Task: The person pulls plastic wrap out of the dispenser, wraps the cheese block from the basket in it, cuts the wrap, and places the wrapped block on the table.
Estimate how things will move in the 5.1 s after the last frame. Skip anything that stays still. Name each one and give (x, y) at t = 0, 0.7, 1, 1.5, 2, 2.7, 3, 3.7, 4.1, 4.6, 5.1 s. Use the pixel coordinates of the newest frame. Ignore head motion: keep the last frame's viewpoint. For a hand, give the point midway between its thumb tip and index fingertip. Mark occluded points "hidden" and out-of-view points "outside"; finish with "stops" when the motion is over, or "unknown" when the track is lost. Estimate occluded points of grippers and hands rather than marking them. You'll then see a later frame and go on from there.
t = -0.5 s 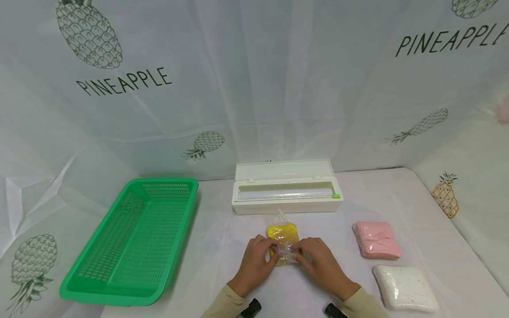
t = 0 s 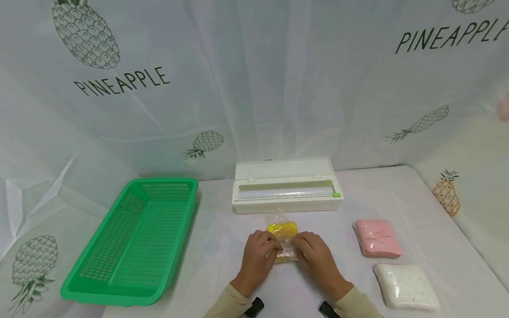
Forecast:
yellow cheese block in plastic wrap: (283, 242) (283, 241) (283, 241) (284, 244) (286, 258) (286, 260) stops
left hand: (283, 251) (283, 258) (282, 259) (283, 260) (285, 278) (272, 242) (274, 239) (279, 236) (284, 254) (287, 266) (288, 267)
right hand: (294, 248) (289, 257) (290, 254) (290, 256) (292, 273) (290, 245) (291, 230) unknown

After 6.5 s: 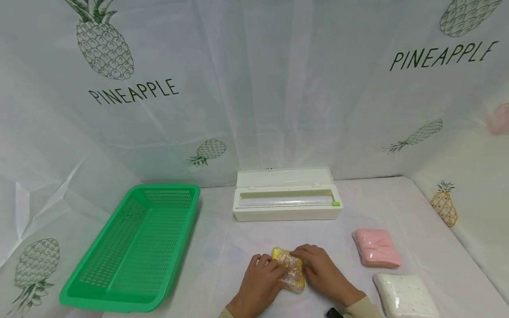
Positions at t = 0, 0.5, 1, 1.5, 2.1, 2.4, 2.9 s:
yellow cheese block in plastic wrap: (289, 269) (292, 266) (282, 256) (289, 256) (310, 249) (316, 245) (319, 245)
left hand: (290, 283) (282, 265) (265, 253) (283, 261) (304, 255) (309, 250) (313, 249)
right hand: (300, 264) (305, 256) (299, 262) (302, 263) (325, 256) (331, 254) (334, 254)

